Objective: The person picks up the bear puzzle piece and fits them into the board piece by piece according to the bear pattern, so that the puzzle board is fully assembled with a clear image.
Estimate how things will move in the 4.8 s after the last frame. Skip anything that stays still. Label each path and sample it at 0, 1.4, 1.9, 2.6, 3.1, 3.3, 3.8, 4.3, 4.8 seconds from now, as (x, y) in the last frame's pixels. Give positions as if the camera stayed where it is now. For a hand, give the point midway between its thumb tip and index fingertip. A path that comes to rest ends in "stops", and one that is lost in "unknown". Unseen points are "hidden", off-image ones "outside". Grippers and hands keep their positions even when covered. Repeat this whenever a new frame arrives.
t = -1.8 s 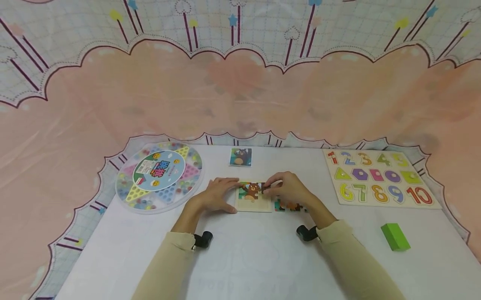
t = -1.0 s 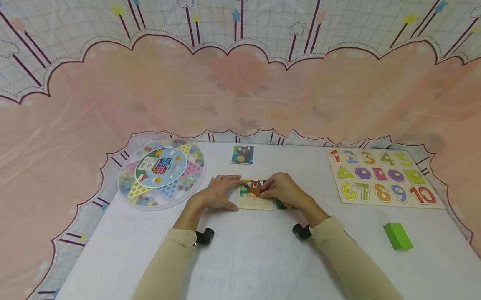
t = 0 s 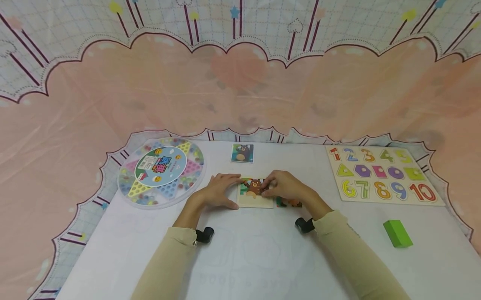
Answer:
teal corner puzzle piece: (282, 202) (281, 201) (274, 191) (250, 196) (244, 197) stops
right hand: (257, 191) (275, 204) (268, 192) (245, 197) (239, 198) stops

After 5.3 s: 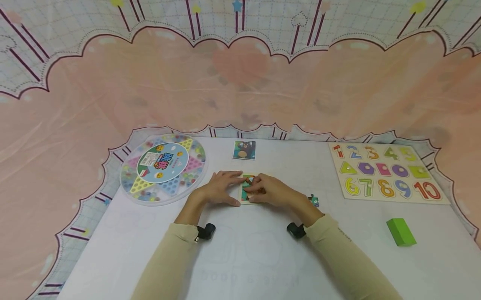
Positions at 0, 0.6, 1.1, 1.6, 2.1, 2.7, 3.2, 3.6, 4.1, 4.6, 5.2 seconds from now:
orange and brown bear belly puzzle piece: (301, 200) (301, 200) (301, 200) (299, 200) (297, 199) (293, 178) (271, 189) (257, 194) stops
right hand: (242, 194) (272, 179) (294, 200) (293, 203) (292, 200) (287, 181) (268, 189) (253, 194) (251, 199) stops

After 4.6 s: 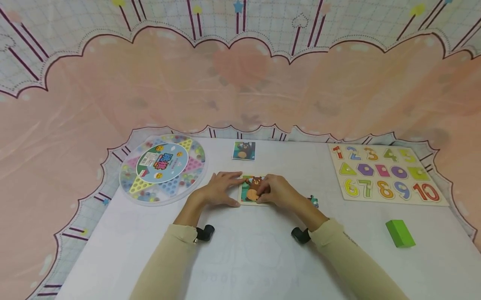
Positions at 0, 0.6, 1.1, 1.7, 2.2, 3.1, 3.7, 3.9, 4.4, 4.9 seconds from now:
teal and dark green corner puzzle piece: (313, 200) (313, 200) (313, 200) (313, 200) (314, 201) (313, 200) (287, 191) (277, 193) (267, 198) (267, 197)
right hand: (251, 199) (251, 199) (267, 192) (305, 198) (305, 201) (304, 201) (280, 193) (271, 194) (260, 198) (259, 201)

